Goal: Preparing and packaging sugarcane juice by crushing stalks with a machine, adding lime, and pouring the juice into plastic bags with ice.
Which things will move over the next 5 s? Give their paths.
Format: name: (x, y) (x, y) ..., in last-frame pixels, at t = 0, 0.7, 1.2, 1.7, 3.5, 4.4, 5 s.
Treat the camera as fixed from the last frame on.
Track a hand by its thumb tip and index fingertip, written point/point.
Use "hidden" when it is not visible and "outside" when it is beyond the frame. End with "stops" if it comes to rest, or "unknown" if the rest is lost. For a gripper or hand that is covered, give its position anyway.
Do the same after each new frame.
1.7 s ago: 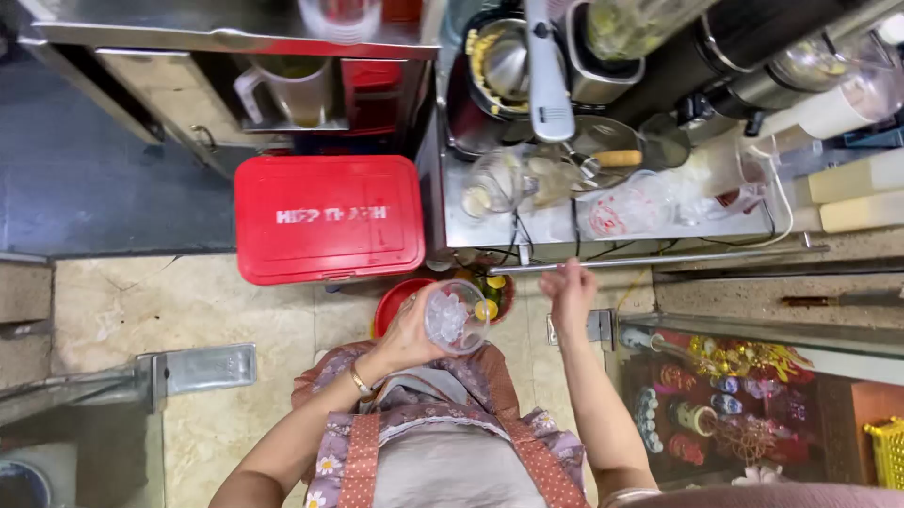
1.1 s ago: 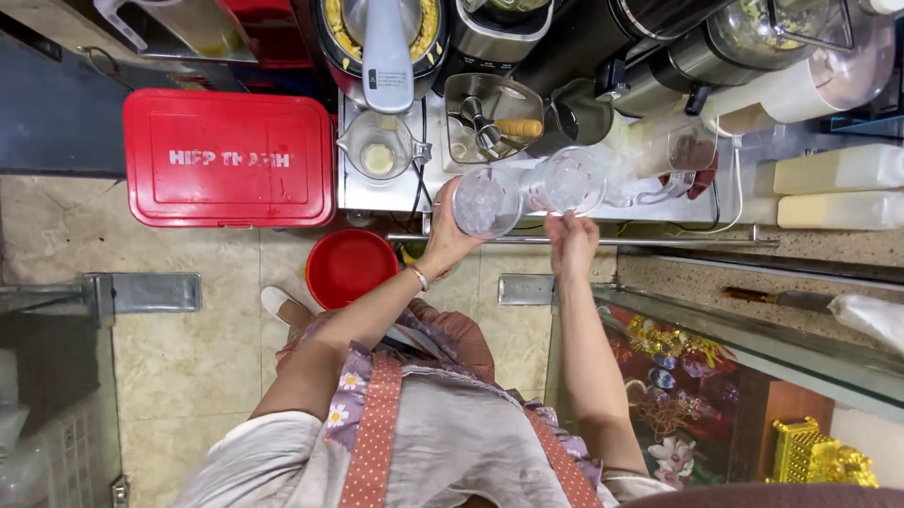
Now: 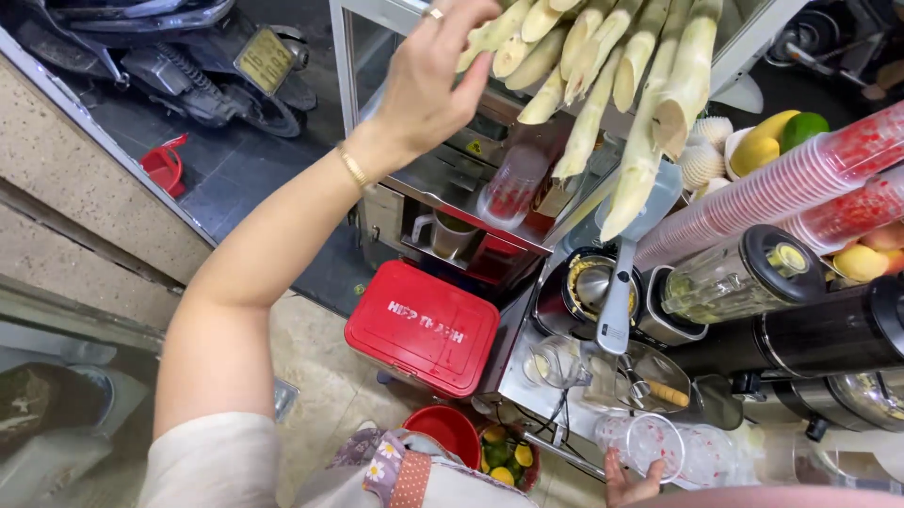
peeled sugarcane stalk: (589, 116) (604, 107) (622, 242) (480, 325) (396, 281) (399, 267) (457, 222)
metal bowl of limes: hidden hidden hidden hidden hidden (810, 234) (546, 371)
left hand: (484, 56)/(489, 9) (615, 151)/(603, 98) (615, 257)/(613, 260) outside/(407, 416) (330, 420)/(314, 398) (389, 331)/(383, 274) (445, 339)/(452, 297)
right hand: (663, 461)/(628, 457) (617, 461)/(598, 470) (574, 416)/(548, 417) (535, 277)/(572, 251) unknown

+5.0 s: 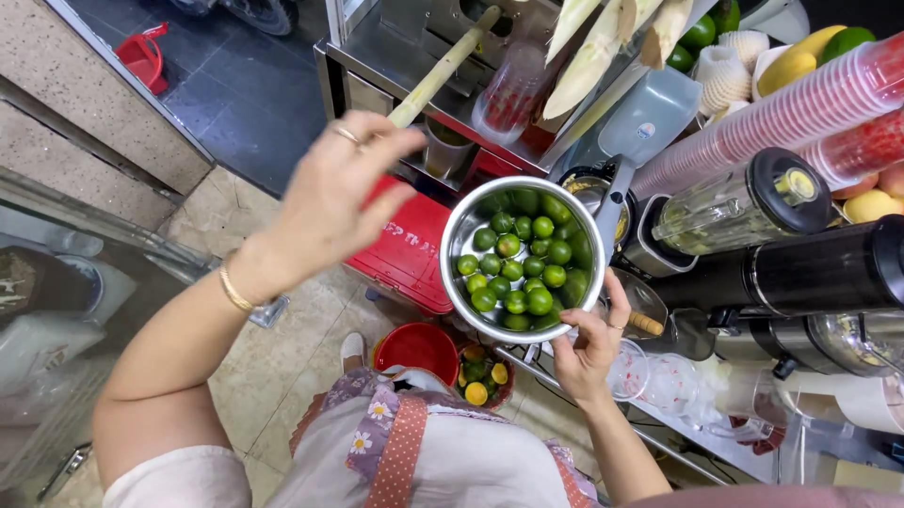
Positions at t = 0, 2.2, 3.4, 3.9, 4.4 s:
peeled sugarcane stalk: (441, 71) (457, 99) hidden hidden hidden
metal bowl of limes: (521, 260) outside hidden hidden hidden
small green lime: hidden (286, 191) (543, 349) (548, 353) (586, 379)
small green lime: hidden hidden (527, 357) (530, 368) (563, 374)
knife with wooden handle: (638, 320) hidden (639, 333) (653, 319) (688, 415)
left hand: (408, 198)/(417, 145) (274, 192)/(292, 183) (533, 347)/(543, 344) (541, 351)/(549, 347) (587, 385)/(585, 376)
right hand: (552, 321)/(563, 314) outside (634, 352)/(640, 344) (651, 342)/(661, 337) (658, 416)/(665, 426)

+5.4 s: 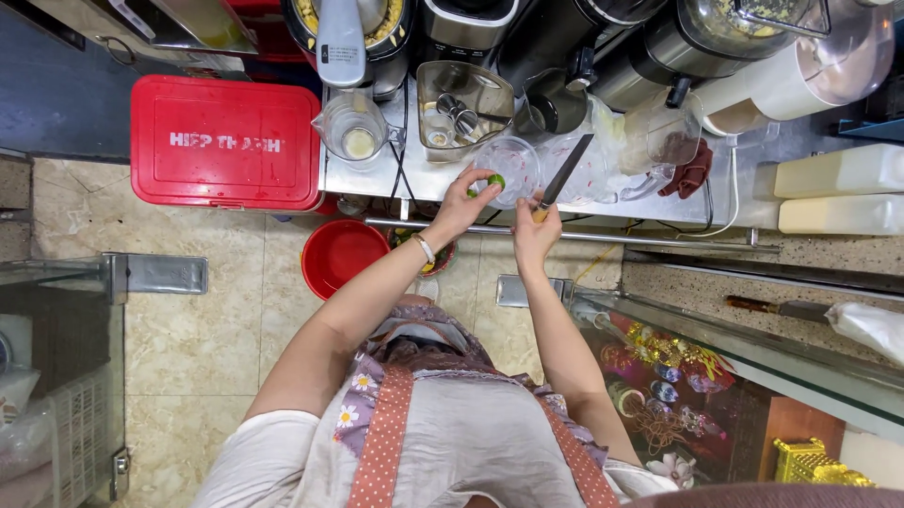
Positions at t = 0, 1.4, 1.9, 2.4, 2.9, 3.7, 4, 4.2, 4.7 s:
small green lime: (496, 181) (431, 222) (425, 230) (436, 244) (440, 200) (419, 172) stops
small green lime: (472, 192) (403, 238) (401, 242) (415, 254) (422, 240) (436, 214) (439, 220) (442, 219) (438, 238)
knife with wooden handle: (557, 183) (429, 239) (424, 230) (446, 258) (452, 260) (464, 240) (443, 235) (442, 233) (443, 241)
left hand: (498, 189)/(495, 179) (425, 232)/(425, 216) (428, 239)/(423, 224) (437, 250)/(434, 242) (446, 208)/(438, 197) (424, 215)/(437, 200) (431, 225)/(438, 209) (432, 225)/(433, 214) (435, 242)/(435, 232)
right hand: (520, 198)/(531, 194) (445, 257)/(444, 224) (435, 241)/(432, 228) (451, 256)/(446, 246) (461, 273)/(456, 262) (473, 246)/(464, 216) (456, 250)/(452, 216) (455, 251)/(451, 219) (452, 252)/(448, 236)

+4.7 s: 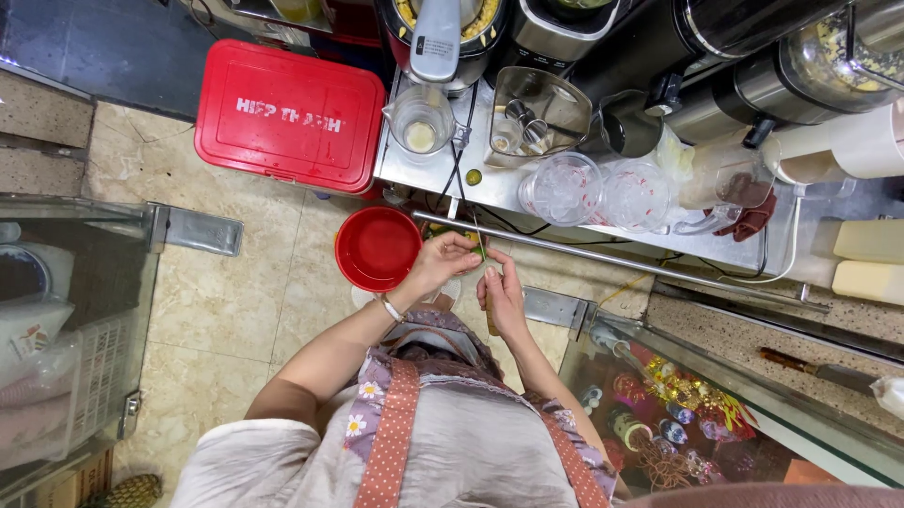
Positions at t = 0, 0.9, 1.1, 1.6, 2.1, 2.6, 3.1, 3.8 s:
small green lime: (476, 250) hidden hidden hidden hidden (468, 269) (544, 204) hidden
knife with wooden handle: (483, 257) (546, 107) (539, 96) (527, 105) stops
small metal strainer: hidden hidden hidden hidden (513, 199) (539, 180) stops
left hand: (472, 254)/(474, 243) (390, 190)/(377, 186) (391, 191)/(383, 193) (369, 240)/(371, 241) (434, 260)/(445, 247) (471, 267)/(452, 219) (415, 193)/(371, 131) outside
right hand: (488, 268)/(486, 250) (570, 113)/(555, 70) (550, 106)/(545, 64) (485, 243)/(481, 225) (485, 281)/(482, 267) (465, 289)/(467, 261) (535, 222)/(543, 198) outside

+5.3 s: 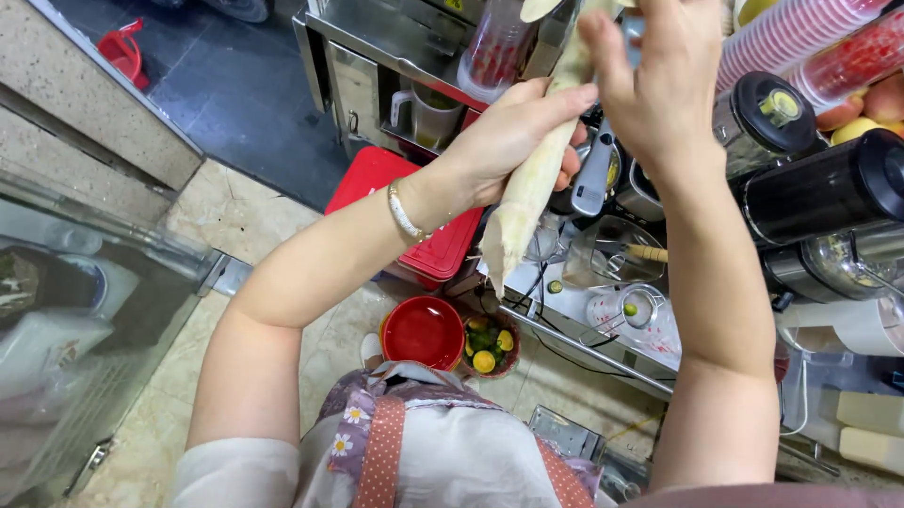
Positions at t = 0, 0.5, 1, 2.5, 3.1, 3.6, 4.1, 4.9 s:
small green lime: (630, 309) (630, 309) (630, 309) (630, 309) (630, 309) (630, 309) (801, 301) (783, 308)
peeled sugarcane stalk: (544, 155) (464, 250) (358, 203) (405, 155) (421, 146) (377, 107) (356, 97) (391, 101)
left hand: (584, 88)/(581, 110) (462, 297)/(474, 257) (365, 351)/(338, 310) (392, 198)/(401, 196) (422, 146)/(422, 153) (382, 84)/(395, 100) (308, 154)/(316, 147) (354, 124)/(347, 111)

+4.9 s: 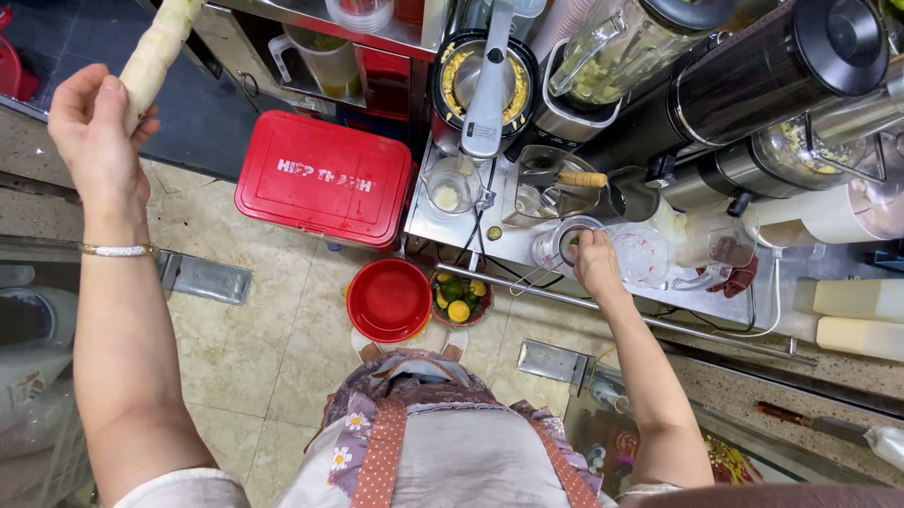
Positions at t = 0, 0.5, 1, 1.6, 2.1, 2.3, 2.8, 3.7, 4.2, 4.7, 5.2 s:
small green lime: (493, 233) (493, 233) (493, 233) (493, 233) (493, 233) (486, 239) (492, 314) (623, 269) stops
small metal strainer: (575, 244) (575, 244) (575, 244) (575, 244) (575, 244) (567, 254) (566, 249) (629, 270) stops
peeled sugarcane stalk: (160, 49) (134, 52) (91, 30) hidden hidden hidden hidden hidden hidden hidden hidden
left hand: (116, 89)/(106, 73) (64, 101)/(100, 87) (78, 115)/(118, 90) (447, 272)/(451, 266) (481, 292)/(486, 289) (493, 281)/(496, 277) (515, 278)/(517, 279) (592, 296)/(587, 294) stops
right hand: (574, 248)/(581, 239) (576, 245)/(581, 238) (569, 240)/(577, 238) (572, 237)/(580, 239) (504, 300)/(511, 287) (491, 254)/(493, 229) (495, 327)/(496, 307) (624, 277)/(637, 269) (632, 273)/(636, 266) (628, 264)/(642, 270) (628, 266)/(640, 270)

